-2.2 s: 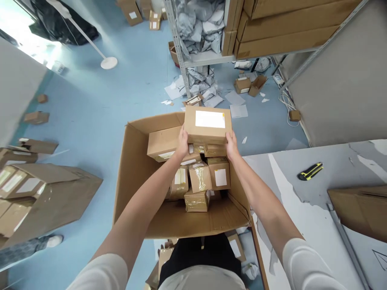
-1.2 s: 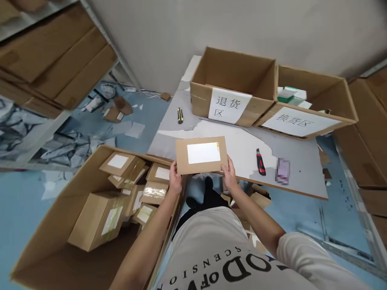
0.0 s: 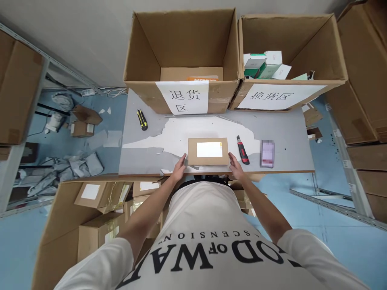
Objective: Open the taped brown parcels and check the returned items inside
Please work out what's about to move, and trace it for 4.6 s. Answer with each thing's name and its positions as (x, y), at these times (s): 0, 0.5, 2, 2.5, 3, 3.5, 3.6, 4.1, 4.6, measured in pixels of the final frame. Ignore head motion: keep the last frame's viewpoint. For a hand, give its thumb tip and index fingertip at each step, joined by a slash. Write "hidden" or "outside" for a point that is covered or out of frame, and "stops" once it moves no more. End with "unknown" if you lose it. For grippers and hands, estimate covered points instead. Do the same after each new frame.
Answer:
left hand: (189, 166)/(187, 155) (191, 161)/(189, 155) (188, 159)/(190, 159) (189, 151)/(190, 155) (186, 160)/(187, 155) (188, 158)/(188, 158) (189, 152)/(187, 159) (189, 148)/(186, 158) unknown
right hand: (227, 166)/(228, 154) (224, 163)/(225, 157) (223, 159)/(223, 155) (222, 152)/(223, 155) (226, 159)/(225, 155) (224, 159)/(224, 156) (225, 153)/(226, 157) (225, 149)/(225, 153) (223, 164)/(224, 155)

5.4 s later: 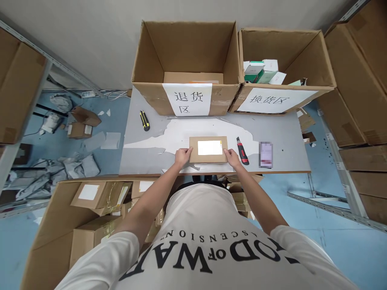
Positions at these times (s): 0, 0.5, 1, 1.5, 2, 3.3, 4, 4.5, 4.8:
left hand: (192, 148)/(191, 156) (187, 152)/(185, 143) (195, 165)/(194, 155) (195, 155)/(191, 162) (193, 151)/(190, 149) (202, 165)/(197, 163) (195, 136)/(192, 129) (194, 133)/(194, 132) (187, 148)/(185, 147)
right hand: (224, 150)/(226, 154) (228, 166)/(229, 159) (223, 165)/(224, 156) (227, 152)/(229, 156) (229, 153)/(227, 154) (213, 131)/(214, 128) (233, 153)/(232, 152) (222, 159)/(220, 157) (227, 141)/(223, 141)

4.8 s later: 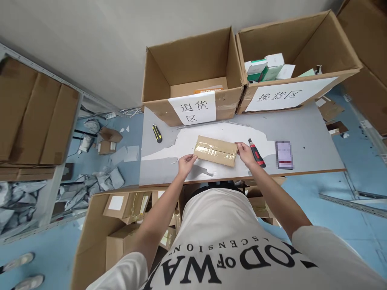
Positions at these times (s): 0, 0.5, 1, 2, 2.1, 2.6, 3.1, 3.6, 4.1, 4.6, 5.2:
red and black utility knife: (256, 154) (254, 149) (246, 135) (217, 152) (225, 150) (250, 153) (248, 162) (245, 160) (247, 172) (261, 168) (241, 147)
left hand: (197, 156)/(195, 155) (196, 159)/(193, 158) (211, 170)/(208, 158) (209, 167)/(209, 157) (209, 167)/(209, 156) (208, 167)/(208, 156) (215, 168)/(210, 144) (216, 165)/(212, 142) (216, 164)/(211, 141) (216, 160)/(210, 139) (196, 148)/(197, 148)
right hand: (237, 144)/(233, 144) (250, 155)/(256, 149) (247, 144)/(245, 134) (224, 153)/(212, 150) (234, 153)/(221, 149) (265, 156)/(249, 151) (249, 168)/(251, 157) (246, 167)/(246, 156) (249, 176)/(246, 164) (260, 175)/(261, 165) (240, 149)/(240, 149)

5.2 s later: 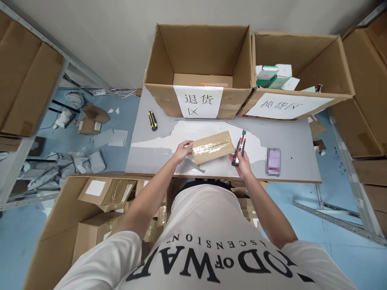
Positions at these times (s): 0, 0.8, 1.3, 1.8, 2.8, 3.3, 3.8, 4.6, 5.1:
small taped brown parcel with white label: (213, 147) (213, 151) (212, 152) (210, 144) (211, 146) (211, 146) (211, 146) (207, 146) (207, 143)
red and black utility knife: (239, 148) (235, 134) (231, 169) (237, 139) (237, 156) (241, 166) (253, 157) (243, 155) (243, 155)
left hand: (194, 142)/(194, 143) (200, 157)/(197, 156) (210, 133)/(209, 132) (191, 145)/(188, 146) (210, 159)/(207, 136) (210, 160)/(207, 136) (211, 156)/(207, 136) (209, 167)/(206, 152) (208, 170)/(206, 154)
right hand: (238, 150)/(237, 150) (234, 138)/(232, 137) (231, 172)/(229, 170) (236, 141)/(236, 141) (237, 161)/(238, 151) (242, 170)/(239, 160) (253, 165)/(255, 156) (221, 150)/(221, 136) (220, 129)/(222, 129)

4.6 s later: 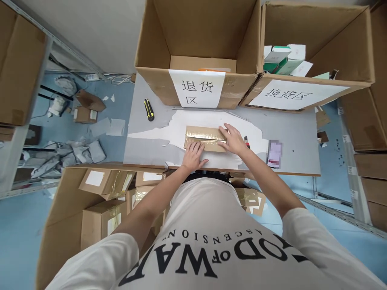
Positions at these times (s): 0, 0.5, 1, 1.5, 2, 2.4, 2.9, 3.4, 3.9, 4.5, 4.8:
small taped brown parcel with white label: (206, 139) (205, 135) (205, 136) (205, 137) (205, 137) (206, 138) (204, 142) (202, 140) (202, 140) (210, 146) (211, 143)
white foam wrapping sheet: hidden (204, 137) (204, 137) (204, 137) (204, 137) (204, 137) (204, 137) (202, 136) (202, 139) (205, 123) (217, 118)
colorful paperback book: hidden hidden hidden hidden hidden hidden hidden hidden hidden (200, 123) (218, 123)
left hand: (208, 161)/(205, 145) (207, 163)/(205, 147) (192, 153)/(193, 131) (191, 149)/(192, 130) (195, 146)/(200, 140) (203, 149)/(197, 135) (201, 154)/(186, 129) (201, 153)/(186, 129) (201, 152)/(186, 129) (205, 151)/(189, 128) (197, 140)/(186, 126)
right hand: (221, 143)/(221, 129) (220, 121)/(222, 120) (211, 147)/(206, 136) (214, 152)/(212, 153) (216, 147)/(212, 147) (222, 146)/(226, 140) (215, 148)/(216, 140) (207, 136)/(218, 127) (216, 138)/(216, 134) (229, 119)/(230, 115) (244, 98)/(248, 84)

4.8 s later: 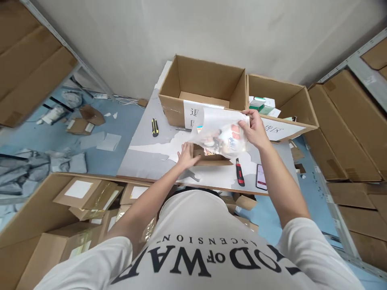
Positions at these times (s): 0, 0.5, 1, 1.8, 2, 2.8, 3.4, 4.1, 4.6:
small taped brown parcel with white label: (211, 157) (212, 144) stops
white foam wrapping sheet: (221, 133) (236, 162) (228, 157) (177, 146) (183, 153) stops
colorful paperback book: (220, 139) (227, 162) (211, 163) (223, 158) (222, 160) (218, 160) (218, 150) (219, 154) (216, 150)
left hand: (199, 154)/(190, 142) (221, 156)/(217, 150) (204, 155)/(200, 157) (155, 147)/(152, 149) (159, 152)/(151, 156) (202, 172)/(201, 170) (206, 177)/(206, 173) (205, 171)/(197, 164) (206, 169)/(205, 164)
right hand: (239, 122)/(241, 115) (218, 145)/(219, 135) (222, 179)/(224, 169) (231, 172)/(229, 163) (230, 174)/(229, 167) (240, 146)/(236, 136) (229, 133)/(226, 130) (229, 139)/(225, 134) (232, 131)/(229, 130)

